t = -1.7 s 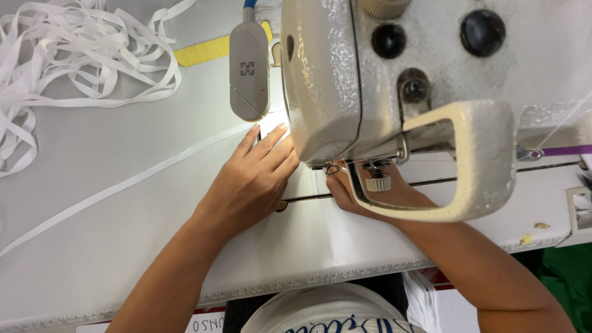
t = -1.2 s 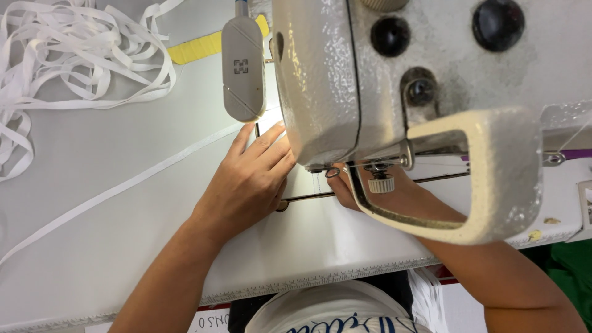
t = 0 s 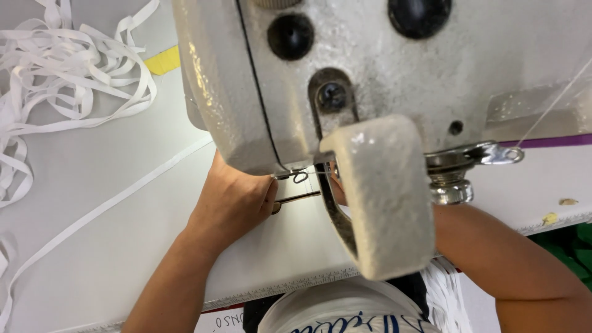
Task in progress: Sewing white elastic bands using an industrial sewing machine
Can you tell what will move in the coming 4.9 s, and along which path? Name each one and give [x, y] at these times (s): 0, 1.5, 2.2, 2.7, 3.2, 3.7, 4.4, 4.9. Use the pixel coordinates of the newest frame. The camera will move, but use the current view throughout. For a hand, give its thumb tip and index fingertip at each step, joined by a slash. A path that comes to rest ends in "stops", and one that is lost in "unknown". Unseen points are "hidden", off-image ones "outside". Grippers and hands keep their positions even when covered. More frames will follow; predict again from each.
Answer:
white elastic band: [180, 156] [180, 150] [177, 151] [174, 154] [177, 154] [177, 171] [159, 189] [157, 191]
left hand: [262, 178]/[267, 182] [267, 168]/[277, 163] [264, 160]/[281, 150] [262, 159]/[279, 149] [266, 157]/[286, 144] [268, 163]/[285, 156] [259, 163]/[268, 160] [256, 167]/[261, 161]
right hand: [375, 192]/[375, 196] [388, 205]/[387, 214] [390, 210]/[390, 222] [357, 167]/[359, 184] [351, 148]/[353, 170] [332, 157]/[346, 169] [320, 188]/[320, 182] [322, 164]/[329, 164]

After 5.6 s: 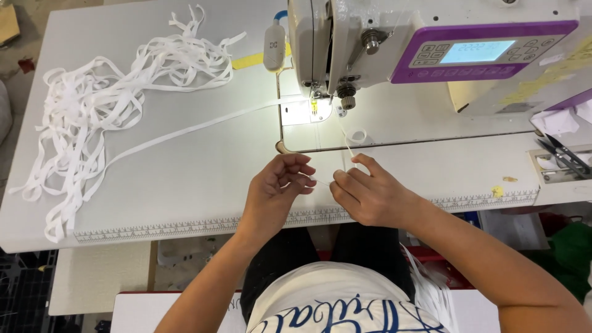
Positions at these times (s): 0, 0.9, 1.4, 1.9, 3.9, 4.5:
white elastic band: [248, 110] [255, 106] [271, 102] [281, 108] hidden hidden
left hand: [302, 181]/[308, 163] [317, 184]/[320, 168] [203, 125]/[201, 120] [180, 140]/[183, 141] [338, 184]/[344, 177] [207, 119]/[203, 119]
right hand: [338, 190]/[330, 184] [324, 188]/[326, 193] [446, 118]/[451, 118] [511, 112]/[513, 117] [552, 282]/[544, 274] [311, 105]/[319, 111]

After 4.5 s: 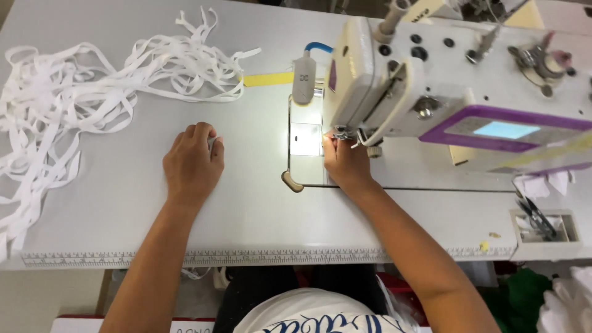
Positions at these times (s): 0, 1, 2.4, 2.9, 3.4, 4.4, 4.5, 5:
white elastic band: hidden hidden hidden hidden hidden [281, 168] [280, 166] [272, 154]
left hand: [215, 142]/[210, 140] [116, 104]/[94, 80] [260, 109]/[258, 107] unknown
right hand: [326, 140]/[334, 148] [345, 141]/[349, 154] [363, 149]/[380, 124] [351, 127]/[364, 134] [398, 126]/[392, 132] [466, 235]/[451, 233] [476, 240]/[462, 235] [510, 256]/[498, 247]

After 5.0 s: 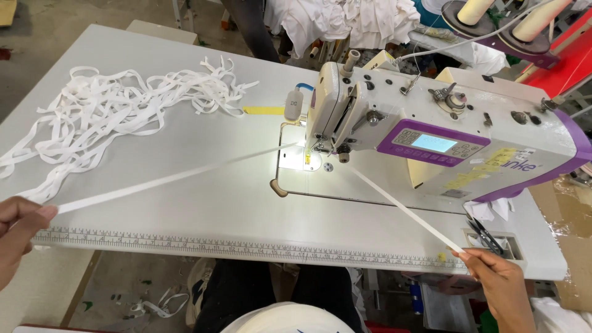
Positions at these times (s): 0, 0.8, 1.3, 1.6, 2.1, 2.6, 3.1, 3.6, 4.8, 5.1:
white elastic band: [273, 150] [294, 149] [316, 141] [317, 140] [316, 140] [318, 141] [318, 143] [320, 147] stops
left hand: [48, 208]/[43, 233] [190, 184]/[183, 183] [327, 232]/[328, 234] [331, 229]/[334, 231] [328, 230]/[327, 237] [326, 233]/[329, 238] [325, 237]/[325, 244] [318, 228]/[321, 234] [312, 230]/[316, 227] [308, 224]/[313, 225]
right hand: [467, 253]/[458, 248] [462, 242]/[464, 237] [341, 224]/[339, 224] [343, 221]/[342, 221] [347, 231]/[338, 229] [342, 229]/[339, 231] [341, 240]/[340, 235] [340, 236]/[337, 224] [319, 231]/[317, 234] [316, 233]/[318, 234]

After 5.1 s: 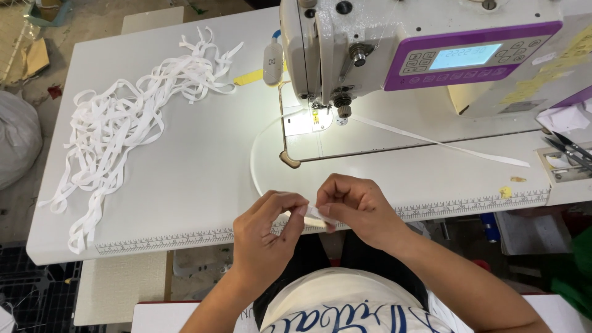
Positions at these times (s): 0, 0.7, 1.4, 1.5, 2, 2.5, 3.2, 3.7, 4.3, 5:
white elastic band: [296, 112] [297, 110] [366, 116] [365, 114] [367, 113] [414, 122] [446, 105] [455, 102] stops
left hand: [300, 206]/[305, 206] [306, 200]/[309, 203] [305, 130]/[300, 133] [305, 129]/[300, 132] [303, 133]/[308, 126] [300, 128]/[301, 128] [298, 132]/[301, 133] [299, 134]/[303, 133] [296, 136]/[304, 130] [295, 133]/[306, 126]
right hand: [318, 209]/[319, 210] [312, 202]/[317, 206] [325, 138]/[312, 128] [325, 136]/[312, 126] [326, 139]/[317, 130] [327, 137]/[321, 131] [337, 141]/[334, 138] [335, 142]/[334, 142] stops

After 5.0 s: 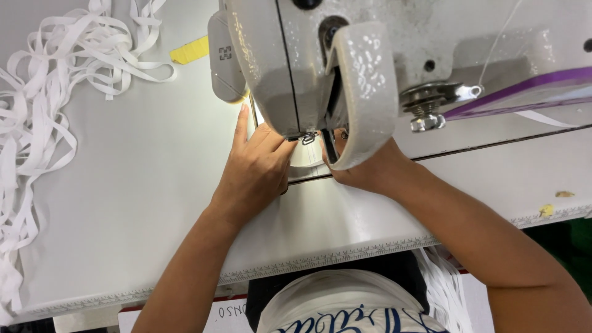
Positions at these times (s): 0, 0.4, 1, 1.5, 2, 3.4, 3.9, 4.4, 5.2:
white elastic band: [535, 117] [530, 115] [383, 129] [376, 136] [376, 136] [216, 159] [204, 160] [212, 92] [173, 129]
left hand: [280, 148]/[296, 136] [281, 146]/[296, 135] [273, 147]/[284, 140] [287, 147]/[281, 153] [284, 143]/[284, 149] outside outside [196, 144]/[185, 124] [238, 113]/[239, 111]
right hand: [335, 147]/[341, 154] [335, 145]/[344, 156] [325, 170]/[309, 159] [321, 183]/[301, 167] [330, 182]/[310, 173] [399, 148]/[413, 153] [366, 129]/[374, 138] [365, 86]/[365, 92] [329, 101]/[333, 90]

